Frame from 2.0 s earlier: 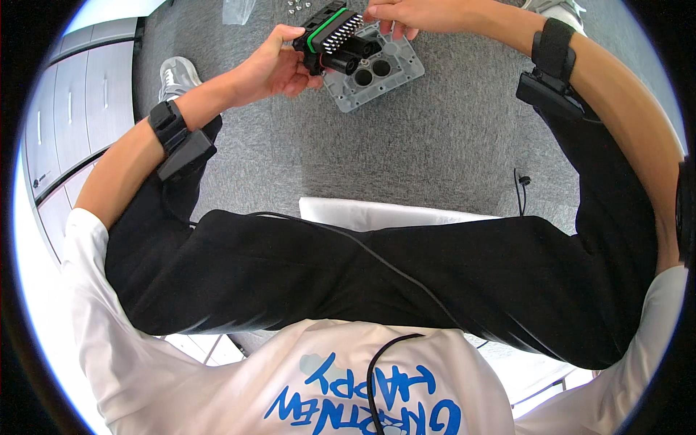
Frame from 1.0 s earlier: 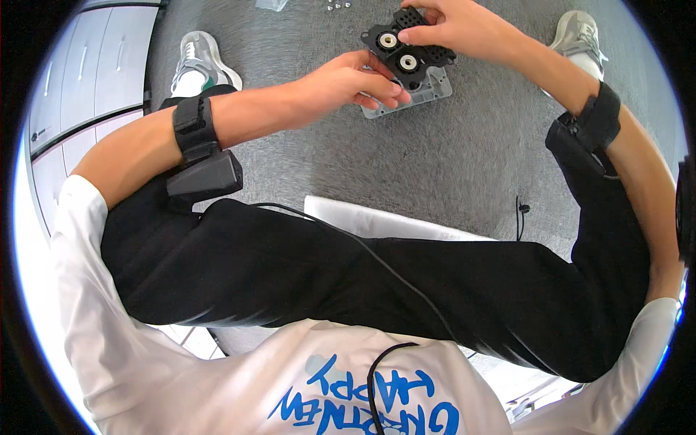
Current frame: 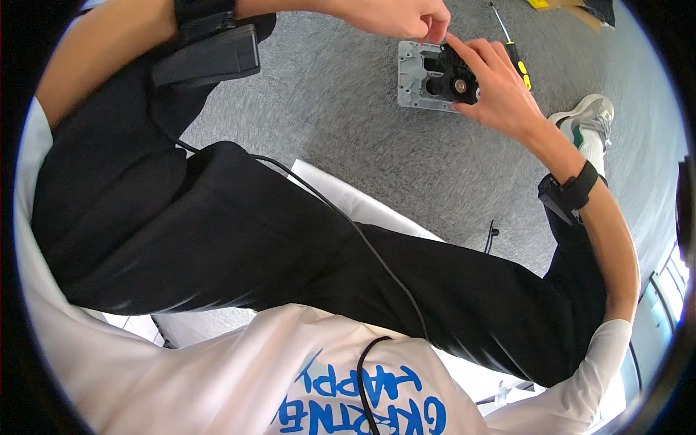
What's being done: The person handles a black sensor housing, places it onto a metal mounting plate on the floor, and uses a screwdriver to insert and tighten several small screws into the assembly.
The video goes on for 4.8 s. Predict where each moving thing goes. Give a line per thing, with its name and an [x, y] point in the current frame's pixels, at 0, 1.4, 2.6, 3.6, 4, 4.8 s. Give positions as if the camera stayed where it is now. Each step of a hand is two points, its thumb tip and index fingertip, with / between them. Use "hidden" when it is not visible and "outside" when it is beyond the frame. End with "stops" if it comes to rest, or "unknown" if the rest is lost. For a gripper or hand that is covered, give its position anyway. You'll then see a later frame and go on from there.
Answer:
grey metal mounting plate: [433, 76] [440, 77] [443, 88] stops
small silver screw: hidden hidden hidden hidden outside [484, 70]
left hand: [415, 29]/[428, 38] [398, 63]/[417, 63] [352, 94]/[358, 98] [347, 79]/[353, 82] [356, 66]/[364, 69] [423, 54]/[430, 56]
right hand: [461, 99]/[449, 37] [456, 88]/[455, 55] [466, 25]/[462, 18] [421, 1]/outside outside [489, 71]/[486, 67]

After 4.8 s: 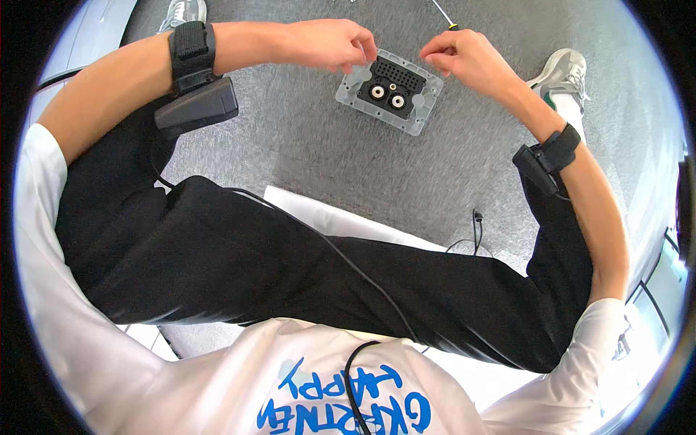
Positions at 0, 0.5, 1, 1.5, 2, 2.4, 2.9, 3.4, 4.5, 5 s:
small silver screw: [423, 60] [424, 77] [425, 80] [426, 81] [428, 80] [424, 78] hidden hidden hidden hidden
small silver screw: hidden hidden hidden hidden hidden hidden hidden hidden [413, 53] [415, 115]
left hand: [354, 62]/[367, 61] [344, 74]/[352, 72] [338, 76]/[346, 78] [341, 77]/[348, 78] [342, 82]/[350, 82] [337, 80]/[348, 83] [339, 78]/[347, 80] [316, 85]/[327, 85] [302, 103]/[314, 109] [346, 93]/[353, 103]
right hand: [427, 59]/[426, 56] [425, 80]/[429, 72] [428, 86]/[433, 74] [428, 81]/[433, 73] [428, 80]/[432, 77] [425, 78]/[431, 76] [430, 75]/[431, 74] [404, 18]/[399, 13] [418, 54]/[415, 46] [422, 117]/[420, 111]

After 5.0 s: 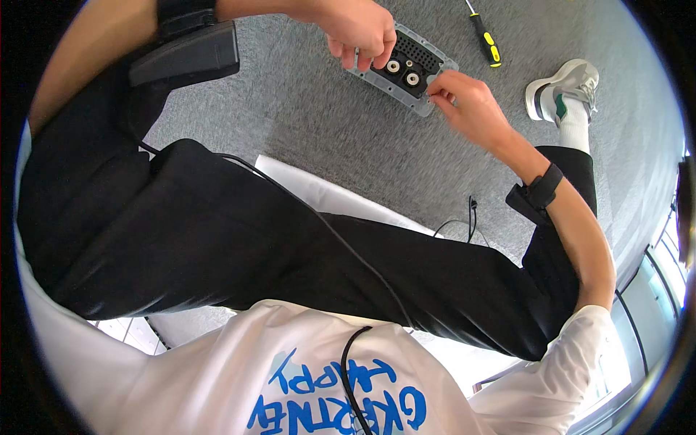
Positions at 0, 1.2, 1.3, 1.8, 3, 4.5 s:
left hand: [360, 64]/[365, 74] [352, 66]/[358, 74] [352, 66]/[358, 74] [357, 69]/[362, 77] [349, 60]/[349, 67] outside
right hand: [435, 99]/[434, 93] [427, 101]/[430, 94] [427, 102]/[430, 94] [428, 99]/[430, 92] [427, 103]/[431, 95] [563, 43]/[555, 35]

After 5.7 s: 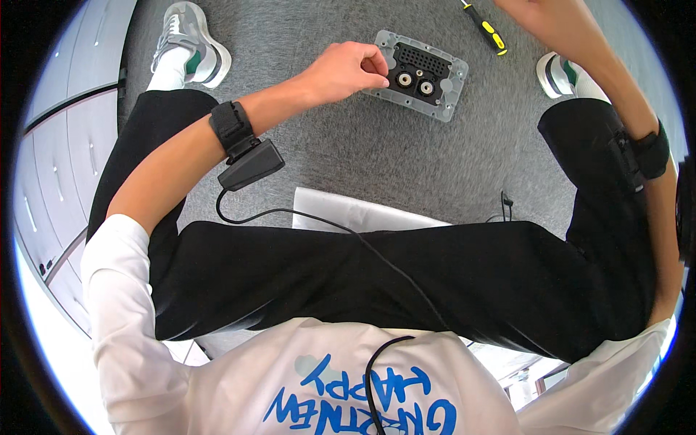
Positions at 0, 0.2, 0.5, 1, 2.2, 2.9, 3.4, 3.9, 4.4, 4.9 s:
small silver screw: hidden hidden hidden hidden hidden hidden hidden outside [391, 14] [397, 36]
left hand: [383, 82]/[378, 76] [380, 86]/[376, 79] [379, 86]/[374, 81] [380, 84]/[371, 79] [382, 86]/[366, 83] [376, 19]/[359, 25] outside outside [381, 15]/[379, 12] [386, 37]/[384, 31]
right hand: outside outside outside [497, 1]/outside [501, 12]/[488, 6] [499, 20]/[493, 17] [502, 29]/[500, 29] [514, 33]/[502, 28] [509, 39]/[498, 35] [513, 46]/[499, 40]

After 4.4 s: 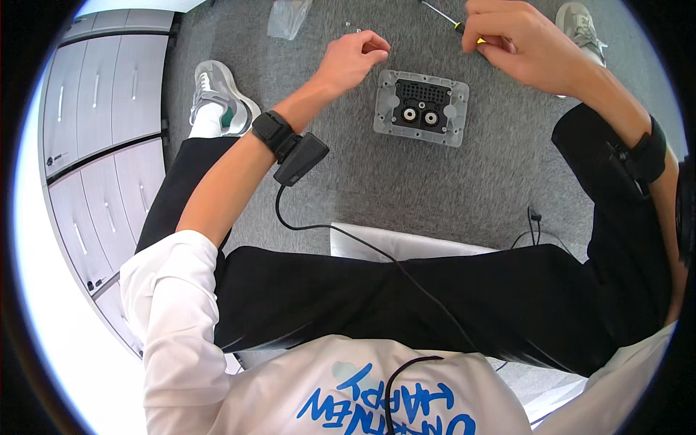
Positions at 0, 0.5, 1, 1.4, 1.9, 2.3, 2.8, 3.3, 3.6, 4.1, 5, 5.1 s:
small silver screw: [389, 52] [398, 72] [396, 84] stops
left hand: [385, 53]/[384, 49] [393, 73]/[392, 68] [393, 85]/[391, 79] [392, 84]/[392, 77] [394, 81]/[388, 79] [394, 81]/[389, 81] [396, 81]/[389, 82] [396, 80]/[387, 83] [380, 44]/[366, 49] [358, 33]/[351, 30] [402, 91]/[401, 85] [402, 92]/[400, 87]

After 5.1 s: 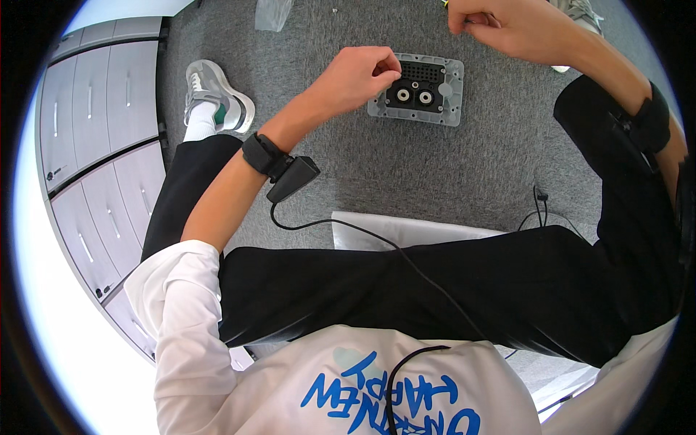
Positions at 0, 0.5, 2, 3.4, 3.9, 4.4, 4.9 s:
small silver screw: hidden hidden hidden [414, 19] [430, 83] [439, 87] [432, 84]
left hand: [395, 74]/[393, 69] [399, 80]/[396, 75] [399, 81]/[390, 76] [407, 19]/[405, 15] [425, 83]/[427, 77] [429, 90]/[425, 85] [421, 89]/[419, 85]
right hand: [479, 33]/[467, 30] [481, 34]/[470, 34] [481, 38]/[470, 38] [497, 32]/[490, 33] [498, 32]/[487, 30] stops

